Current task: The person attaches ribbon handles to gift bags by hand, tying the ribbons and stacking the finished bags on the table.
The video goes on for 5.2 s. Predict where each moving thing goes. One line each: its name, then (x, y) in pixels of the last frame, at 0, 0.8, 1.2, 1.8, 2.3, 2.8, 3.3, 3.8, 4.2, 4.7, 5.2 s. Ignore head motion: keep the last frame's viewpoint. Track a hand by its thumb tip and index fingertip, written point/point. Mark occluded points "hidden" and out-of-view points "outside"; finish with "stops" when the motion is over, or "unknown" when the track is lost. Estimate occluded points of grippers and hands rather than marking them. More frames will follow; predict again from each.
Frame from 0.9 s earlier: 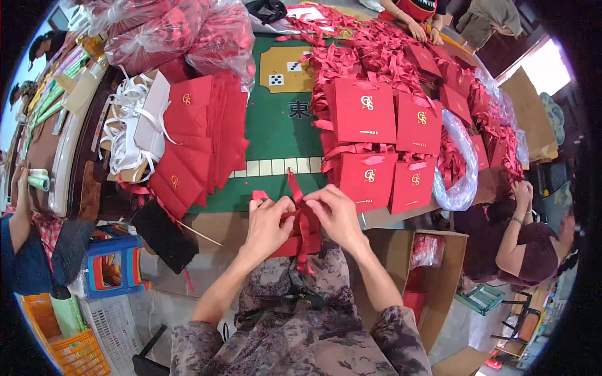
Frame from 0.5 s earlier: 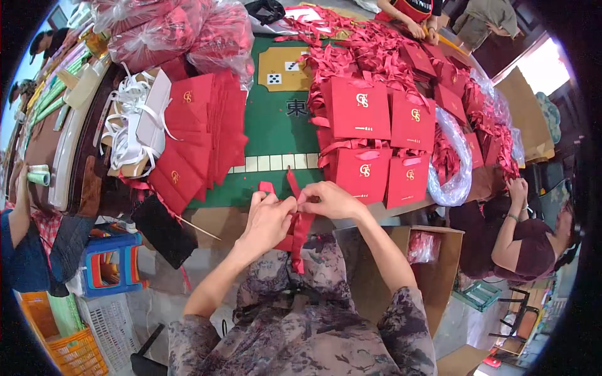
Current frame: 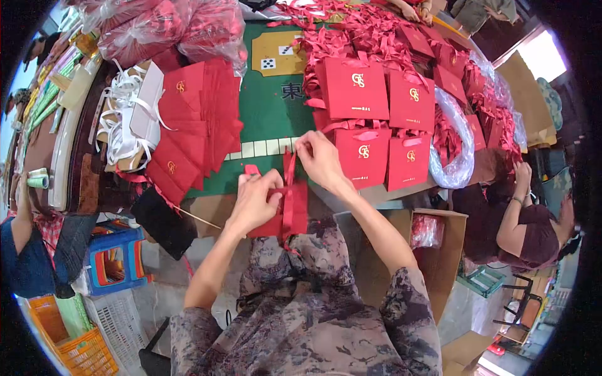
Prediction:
red paper gift bag: (282, 211) (277, 201) (274, 201) (275, 211) (281, 213) (279, 214) (282, 216) (286, 218) (283, 217) (287, 217) (289, 216)
red ribbon handle: (288, 193) (289, 189) (282, 180) (283, 166) (284, 170) (285, 176) (290, 218) (283, 183) (288, 176) (292, 183) (295, 176)
left hand: (277, 196)/(277, 187) (259, 177)/(256, 164) (256, 193)/(248, 174) (260, 197)/(254, 185) (261, 200)/(259, 191) (263, 200)/(262, 194) (265, 198)/(268, 194) (265, 204)/(265, 196) (256, 185)/(249, 182) (282, 179)/(268, 164) (280, 165)/(275, 161)
right hand: (299, 147)/(301, 144) (297, 254)/(291, 247) (281, 214)/(279, 208) (269, 194)/(272, 189) (272, 197)/(275, 191) (278, 191)/(280, 186) (278, 193)/(279, 194) (282, 148)/(285, 149) (298, 144)/(300, 142) (289, 158)/(297, 155) (295, 145)/(297, 149)

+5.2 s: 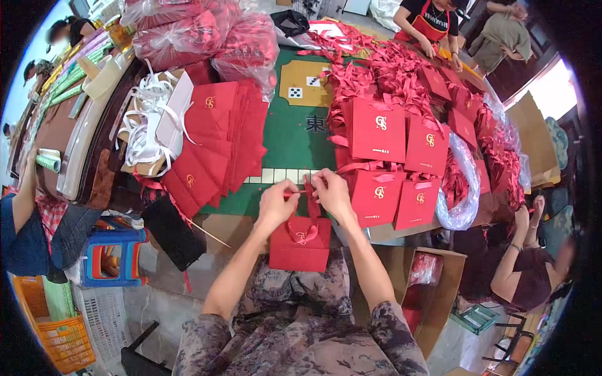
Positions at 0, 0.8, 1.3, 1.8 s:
red paper gift bag: (300, 244) (299, 240) (297, 236) (290, 226)
red ribbon handle: (310, 207) (303, 195) stops
left hand: (297, 195)/(293, 191) (298, 189)/(298, 189) (295, 194)/(291, 183) (285, 237)/(265, 219)
right hand: (314, 178)/(316, 182) (305, 189)/(306, 188) (307, 181)/(305, 183) (316, 173)/(310, 175)

